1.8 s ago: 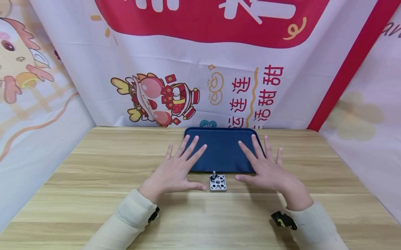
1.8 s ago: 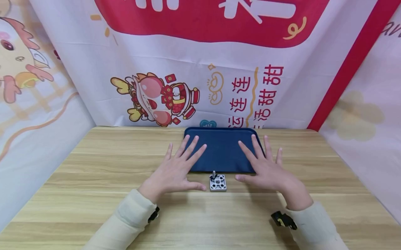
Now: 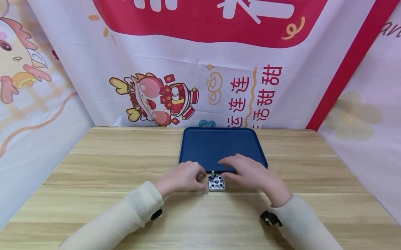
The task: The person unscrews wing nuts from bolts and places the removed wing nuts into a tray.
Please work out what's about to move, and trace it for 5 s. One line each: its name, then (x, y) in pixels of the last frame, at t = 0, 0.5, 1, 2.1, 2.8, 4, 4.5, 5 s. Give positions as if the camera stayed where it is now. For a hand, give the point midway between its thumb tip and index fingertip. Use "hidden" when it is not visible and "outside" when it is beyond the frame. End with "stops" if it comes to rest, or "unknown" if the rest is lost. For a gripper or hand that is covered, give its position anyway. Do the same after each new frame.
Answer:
square metal plate with bolt: (217, 183) (217, 183) (216, 182) (213, 164) (213, 158) (215, 152) stops
black wing nut: (212, 176) (212, 176) (217, 174) (216, 157) (217, 152) (221, 148) stops
left hand: (203, 185) (208, 186) (208, 185) (210, 160) (211, 157) stops
right hand: (217, 170) (211, 173) (211, 173) (218, 153) (220, 149) (219, 144) (216, 149) (216, 150)

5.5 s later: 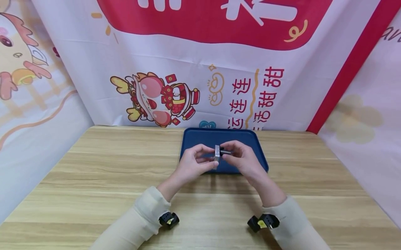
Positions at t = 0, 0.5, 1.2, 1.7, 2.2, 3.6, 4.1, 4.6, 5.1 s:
right hand: (219, 150) (223, 143) (219, 148) (219, 148) (222, 145) (220, 148) (220, 147) (224, 142) (223, 144)

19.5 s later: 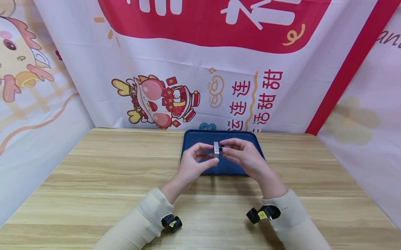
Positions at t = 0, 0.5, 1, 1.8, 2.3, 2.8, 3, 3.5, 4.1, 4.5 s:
right hand: (219, 145) (219, 146) (222, 142) (220, 145) (219, 148) (221, 142) (225, 139) (222, 144) stops

